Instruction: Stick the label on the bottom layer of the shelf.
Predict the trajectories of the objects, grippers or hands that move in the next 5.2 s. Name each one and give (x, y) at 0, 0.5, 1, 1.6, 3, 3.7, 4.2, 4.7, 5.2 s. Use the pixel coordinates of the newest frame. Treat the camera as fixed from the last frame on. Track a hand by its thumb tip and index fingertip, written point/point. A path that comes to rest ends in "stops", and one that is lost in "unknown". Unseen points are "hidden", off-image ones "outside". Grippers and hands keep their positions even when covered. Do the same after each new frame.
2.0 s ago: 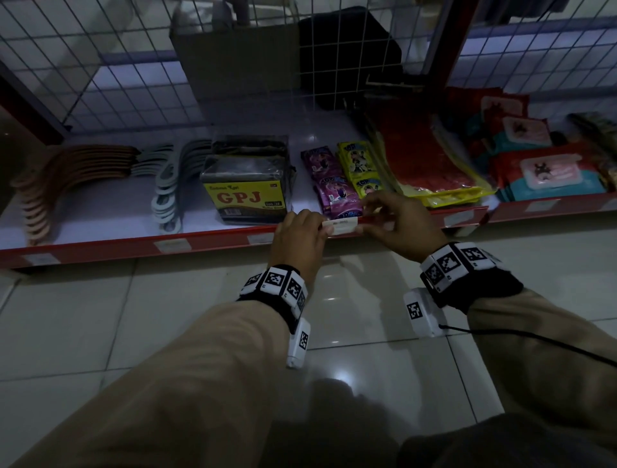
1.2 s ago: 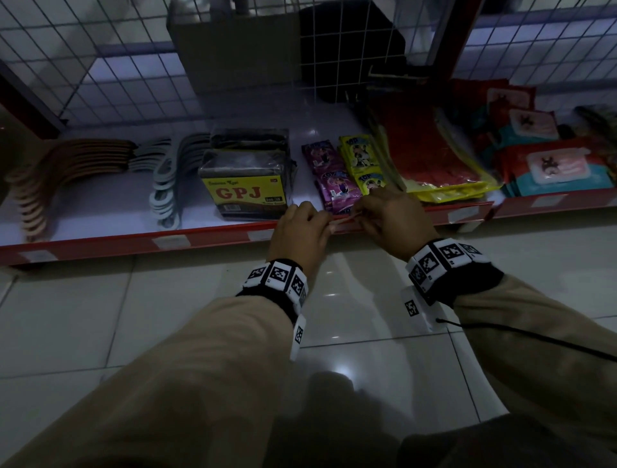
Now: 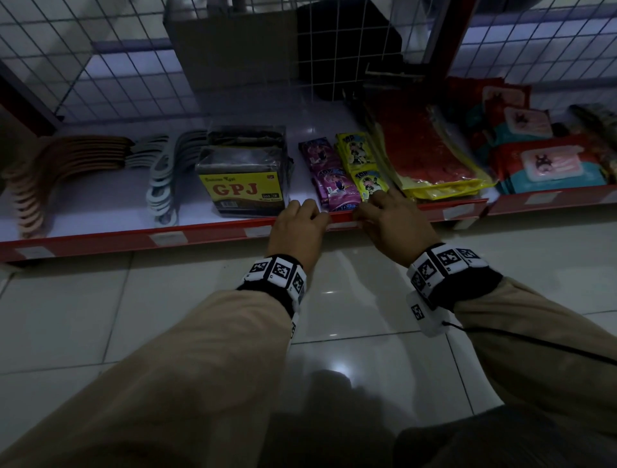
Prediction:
left hand: (311, 227)/(320, 216) (312, 228)/(321, 215) (357, 231)/(368, 210) (370, 229)/(371, 219) (375, 216)/(372, 212) (370, 220)/(373, 213) (363, 222)/(376, 210) (406, 235)/(419, 211) (423, 237)/(436, 209)
right hand: (365, 223)/(361, 215) (386, 225)/(385, 215) (405, 223)/(404, 218) (399, 221)/(397, 215) (409, 220)/(403, 204) (407, 221)/(404, 214) (425, 226)/(420, 208) (468, 229)/(463, 209) (469, 228)/(464, 211)

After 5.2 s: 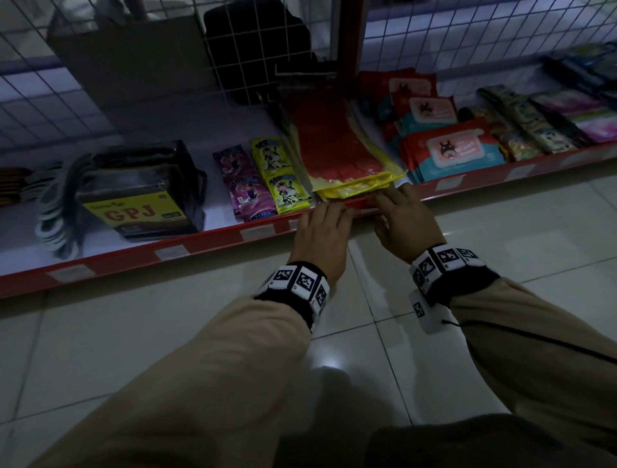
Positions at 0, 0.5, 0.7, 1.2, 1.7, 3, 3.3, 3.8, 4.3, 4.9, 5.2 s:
left hand: (337, 237)/(348, 207) (347, 222)/(348, 196) (352, 208)/(342, 187) (348, 210)/(344, 206) (355, 219)/(354, 198) (347, 225)/(351, 202) (346, 226)/(351, 201) (347, 229)/(350, 201) (396, 87)/(394, 64) outside outside
right hand: (382, 221)/(376, 206) (379, 194)/(376, 189) (370, 199)/(372, 184) (376, 198)/(372, 195) (382, 202)/(377, 197) (389, 209)/(384, 201) (392, 212)/(387, 200) (403, 214)/(398, 196) (448, 90)/(444, 67) outside outside

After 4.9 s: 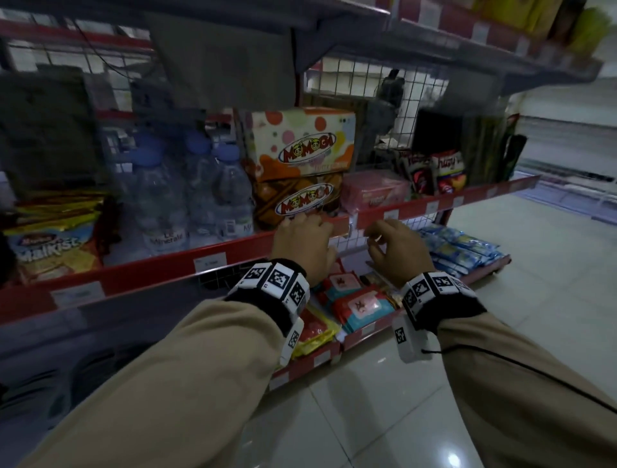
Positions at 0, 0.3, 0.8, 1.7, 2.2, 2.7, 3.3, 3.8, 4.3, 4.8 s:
small white price label: (391, 215) (391, 215) (391, 215) (391, 215) (396, 203) (401, 196) hidden hidden outside outside
left hand: (333, 243)/(328, 229) (349, 249)/(346, 231) (383, 231)/(381, 213) (391, 227)/(390, 212) (393, 215)/(388, 202) (398, 205)/(389, 203) (391, 233)/(389, 211) (351, 323)/(351, 308) (340, 438)/(330, 417) outside
right hand: (372, 241)/(369, 238) (387, 244)/(383, 239) (403, 225)/(406, 213) (403, 220)/(402, 208) (404, 204)/(403, 202) (405, 198)/(404, 191) (395, 248)/(393, 244) (370, 361)/(367, 361) (363, 400)/(346, 394) (291, 451)/(271, 452)

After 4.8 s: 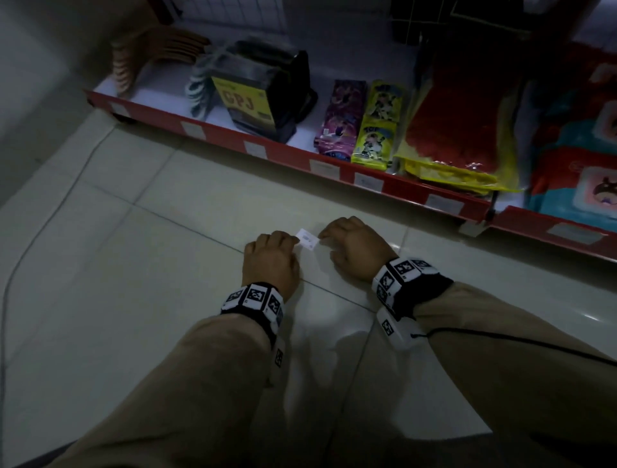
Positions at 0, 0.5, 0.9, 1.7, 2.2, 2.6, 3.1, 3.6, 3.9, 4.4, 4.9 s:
small white price label: (307, 238) (318, 240) (335, 243) outside hidden hidden hidden hidden hidden hidden hidden
left hand: (291, 256)/(294, 238) (285, 254)/(288, 241) (321, 242)/(317, 229) outside unknown
right hand: (332, 250)/(318, 234) (319, 246)/(308, 230) (342, 239)/(338, 235) unknown

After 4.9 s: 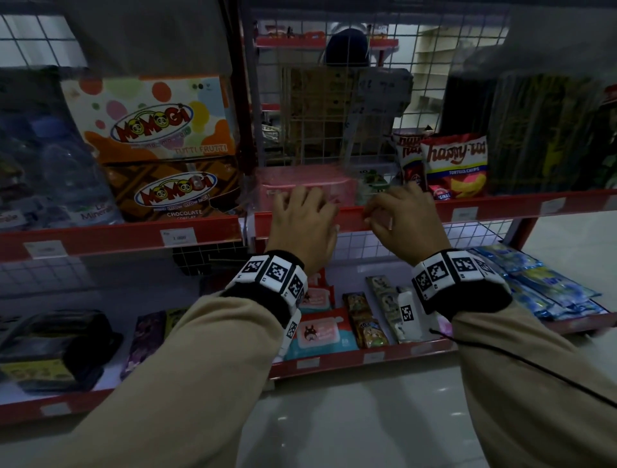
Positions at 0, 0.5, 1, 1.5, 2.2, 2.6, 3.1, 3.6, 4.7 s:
small white price label: (406, 218) (406, 218) (406, 218) (396, 197) (401, 210) (399, 218) (399, 221) (397, 219) hidden
left hand: (333, 225)/(328, 213) (373, 217)/(377, 206) (367, 220)/(373, 212) (384, 205)/(374, 194) (389, 213)/(386, 202) (386, 212)/(381, 206) (386, 213)/(382, 205) (370, 247)/(373, 222) (290, 394)/(291, 361)
right hand: (369, 223)/(369, 215) (402, 220)/(401, 210) (399, 224)/(398, 213) (400, 203)/(405, 188) (412, 205)/(407, 201) (411, 214)/(407, 208) (412, 215)/(410, 208) (404, 242)/(405, 230) (332, 392)/(322, 363)

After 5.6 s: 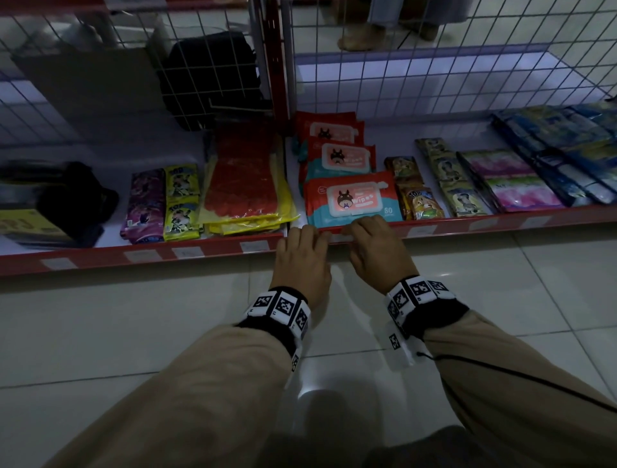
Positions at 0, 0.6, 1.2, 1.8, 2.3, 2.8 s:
left hand: (325, 260)/(325, 232) (334, 245)/(323, 221) (327, 241)/(320, 235) (334, 248)/(335, 223) (326, 244)/(331, 226) (325, 249)/(332, 227)
right hand: (355, 250)/(348, 232) (352, 227)/(349, 224) (351, 231)/(341, 219) (366, 230)/(360, 223) (364, 241)/(361, 229) (371, 239)/(363, 229)

